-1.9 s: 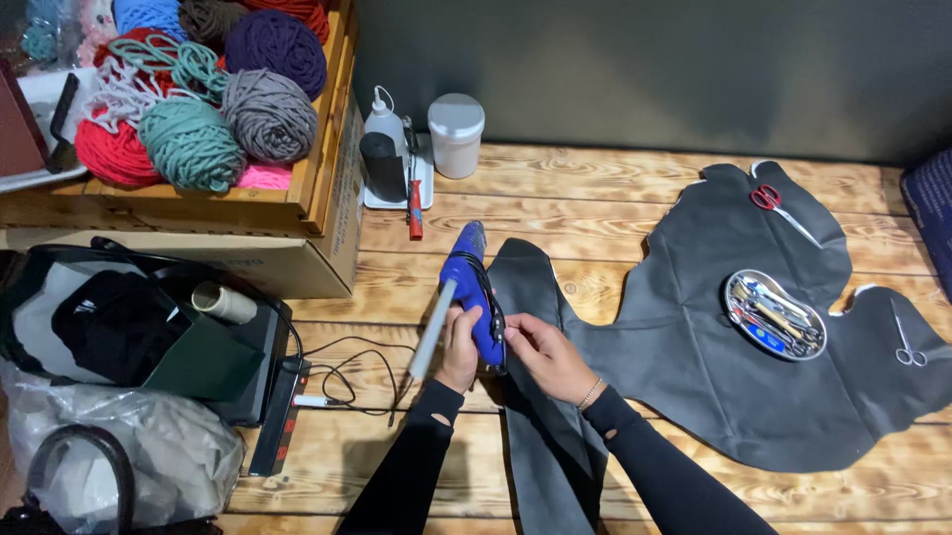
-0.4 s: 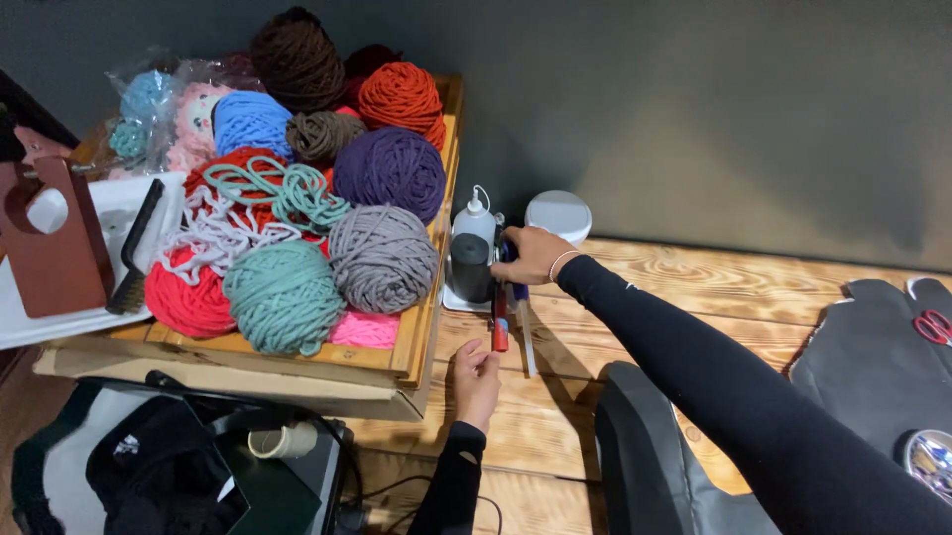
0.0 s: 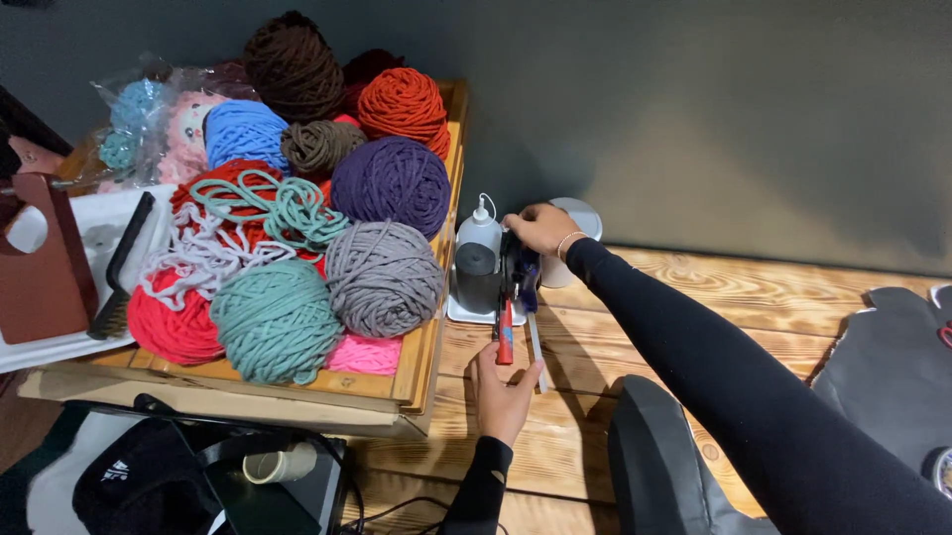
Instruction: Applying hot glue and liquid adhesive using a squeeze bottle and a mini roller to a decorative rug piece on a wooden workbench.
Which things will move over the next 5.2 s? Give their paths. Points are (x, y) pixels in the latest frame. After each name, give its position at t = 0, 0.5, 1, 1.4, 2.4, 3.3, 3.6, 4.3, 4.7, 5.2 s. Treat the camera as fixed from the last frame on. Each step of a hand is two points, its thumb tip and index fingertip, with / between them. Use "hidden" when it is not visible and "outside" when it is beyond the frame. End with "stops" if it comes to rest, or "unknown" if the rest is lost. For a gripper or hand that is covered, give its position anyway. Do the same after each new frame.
blue hot glue gun: (525, 270) (492, 320) stops
translucent squeeze bottle: (479, 236) (476, 236) (469, 205) (556, 244) outside outside outside outside outside outside
left hand: (540, 363)/(499, 344) (537, 370)/(503, 362) (548, 381)/(514, 370) (563, 397)/(522, 383) outside outside outside outside outside outside
right hand: (506, 220)/(521, 223) (479, 254)/(479, 234) (467, 210)/(474, 197) (547, 237)/(556, 223) outside outside outside outside outside (573, 534)/(588, 473)

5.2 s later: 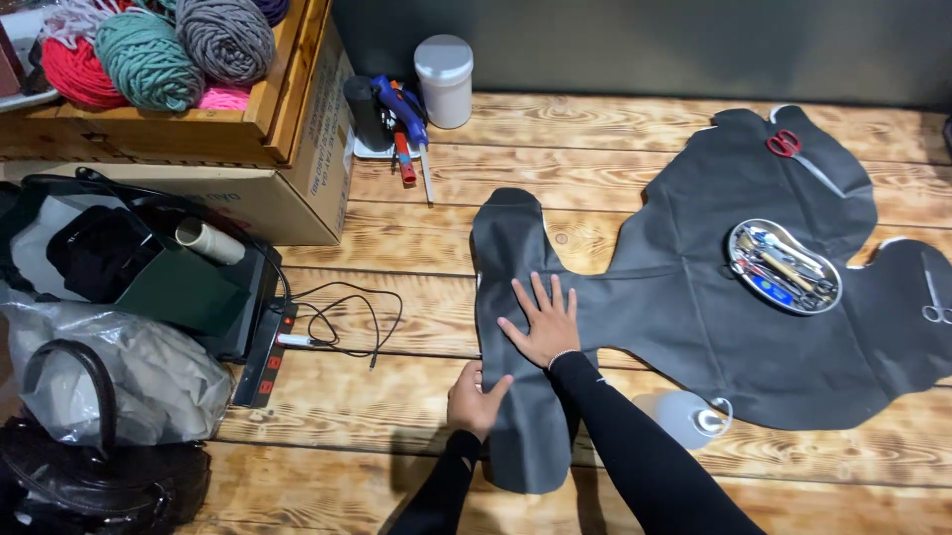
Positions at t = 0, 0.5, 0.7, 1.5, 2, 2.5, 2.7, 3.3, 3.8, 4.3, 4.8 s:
black faux leather sheet: (684, 309) (684, 309) (678, 286) (669, 279) (672, 279) (678, 275) (679, 275) (679, 267) (682, 270) (686, 280) (682, 280)
left hand: (510, 377)/(491, 367) (496, 263)/(480, 259) (504, 226)/(487, 222) (538, 317)/(544, 296) (533, 270)/(521, 235) (535, 233)/(520, 206) (553, 249)/(532, 208) (553, 251)/(538, 208) (556, 252)/(539, 203) (557, 277)/(535, 231) (557, 283)/(532, 231)
right hand: (501, 322)/(516, 278) (500, 320)/(517, 275) (503, 319)/(519, 275) (504, 320)/(516, 300) (501, 320)/(509, 310) (512, 342)/(515, 318) (511, 336)/(519, 312) (513, 350)/(513, 327) (520, 343)/(516, 328) (509, 327)/(515, 305) (534, 410)/(539, 397)

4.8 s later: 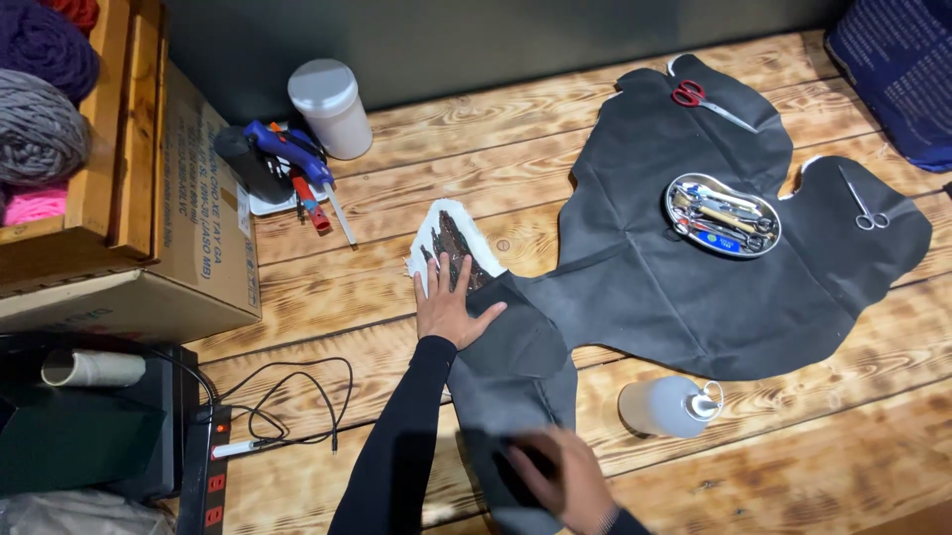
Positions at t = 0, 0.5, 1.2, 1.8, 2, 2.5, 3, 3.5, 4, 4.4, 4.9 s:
translucent squeeze bottle: (665, 407) (665, 407) (599, 308) (530, 233) (499, 219) (484, 220) (474, 228) (461, 236) stops
left hand: (505, 306)/(464, 255) (506, 308)/(483, 273) (502, 322)/(484, 299) (509, 321)/(490, 286) (510, 319)/(489, 286) (499, 300)/(471, 266) stops
right hand: (517, 457)/(518, 440) (626, 428)/(661, 391) (581, 340)/(596, 288) (538, 264)/(540, 208) (523, 244)/(506, 190) (514, 243)/(492, 196) (508, 243)/(472, 200) (501, 245)/(459, 207) (499, 239)/(463, 212) (495, 237)/(460, 210) (498, 231)/(460, 210)

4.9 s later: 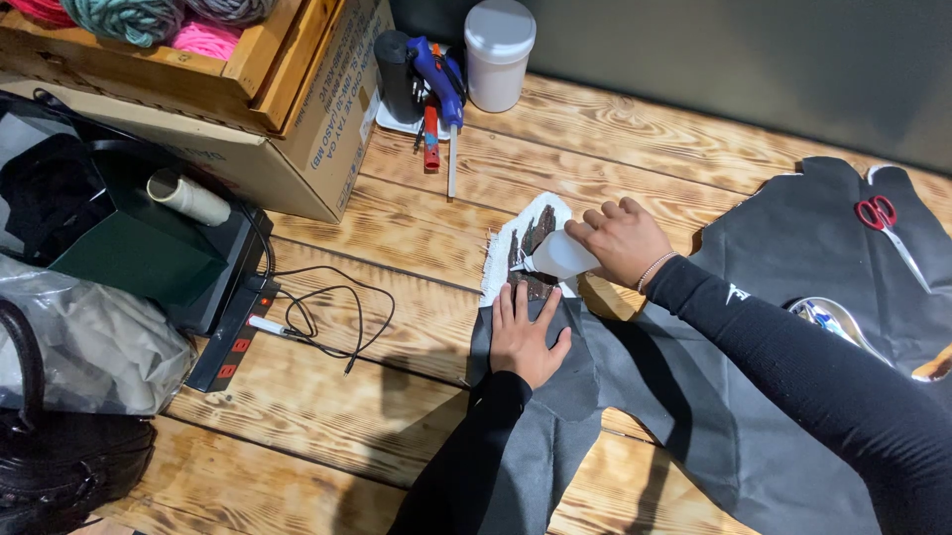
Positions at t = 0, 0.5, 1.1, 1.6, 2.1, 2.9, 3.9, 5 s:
translucent squeeze bottle: (564, 254) (562, 248) (562, 241) (564, 237) (565, 230) (568, 226) (568, 247) (577, 253)
right hand: (603, 265)/(576, 227) (600, 262)/(576, 223) (595, 260)/(576, 215) (597, 253)/(578, 213) (596, 241)/(581, 207) (596, 245)/(589, 203) (595, 266)/(584, 224) (604, 274)/(596, 226)

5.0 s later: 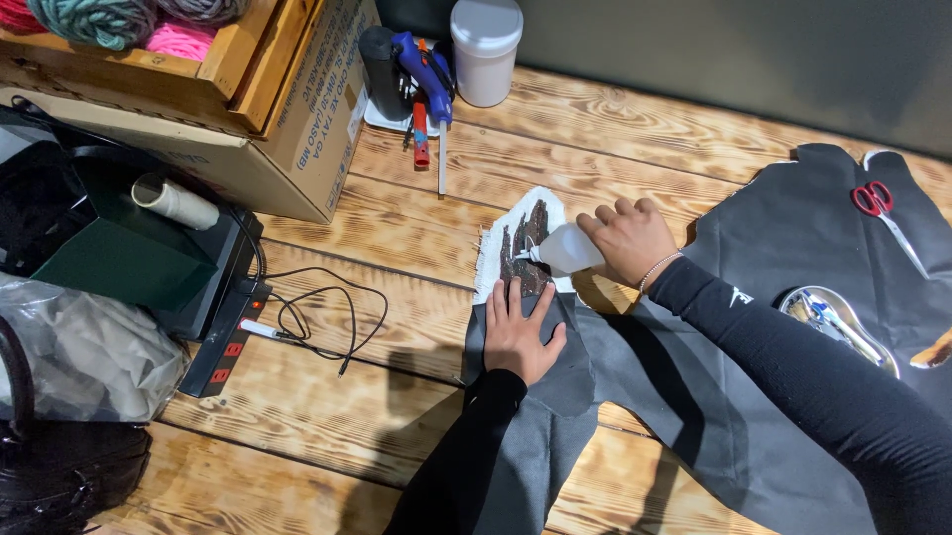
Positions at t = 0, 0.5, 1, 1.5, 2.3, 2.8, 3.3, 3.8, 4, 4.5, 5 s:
translucent squeeze bottle: (568, 250) (592, 274) (592, 292) (581, 298) (583, 301) (585, 299) (576, 290) (572, 284) (583, 279) (579, 260) (577, 256)
left hand: (561, 324)/(550, 281) (561, 323)/(548, 280) (559, 322)/(535, 280) (593, 298)/(563, 269) (597, 304)/(574, 267) (603, 303)/(564, 263) (591, 294)/(558, 264) (568, 303)/(533, 267) (561, 327)/(550, 283) (556, 334)/(554, 286) (555, 336)/(552, 287)
right hand: (596, 270)/(588, 223) (593, 306)/(607, 253) (587, 317)/(593, 271) (583, 320)/(581, 276) (597, 264)/(593, 254) (598, 269)/(594, 270) (594, 308)/(586, 260) (573, 321)/(582, 247) (593, 317)/(581, 242) (600, 291)/(559, 240) (592, 286)/(557, 241)

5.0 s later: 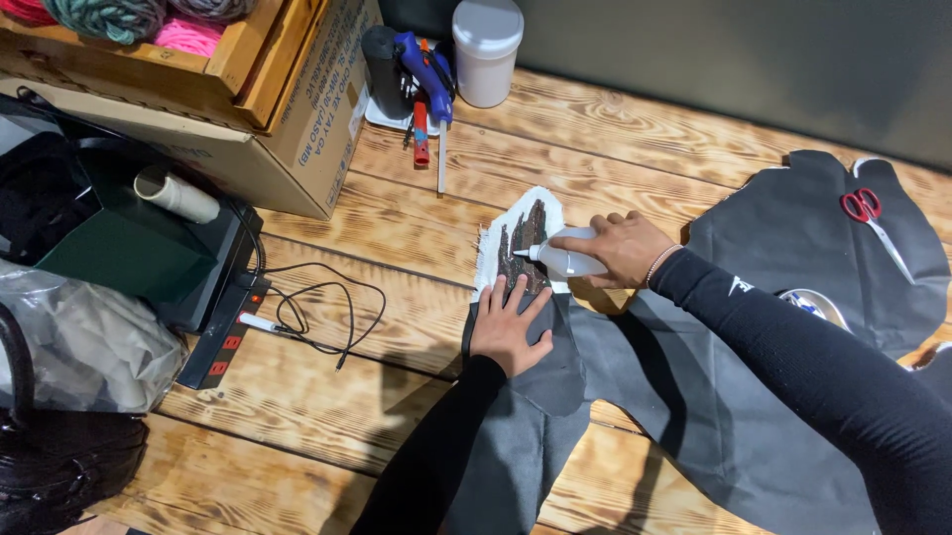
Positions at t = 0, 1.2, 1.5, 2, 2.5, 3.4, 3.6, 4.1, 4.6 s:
translucent squeeze bottle: (571, 254) (563, 245) (564, 238) (569, 225) (572, 226) (567, 253) (571, 247) (572, 230) (582, 213)
right hand: (586, 284)/(552, 239) (580, 272)/(541, 232) (581, 266)/(543, 226) (586, 257)/(547, 214) (590, 252)/(552, 210) (587, 283)/(547, 242) (589, 276)/(550, 236) (595, 251)/(552, 218) (602, 239)/(562, 200)

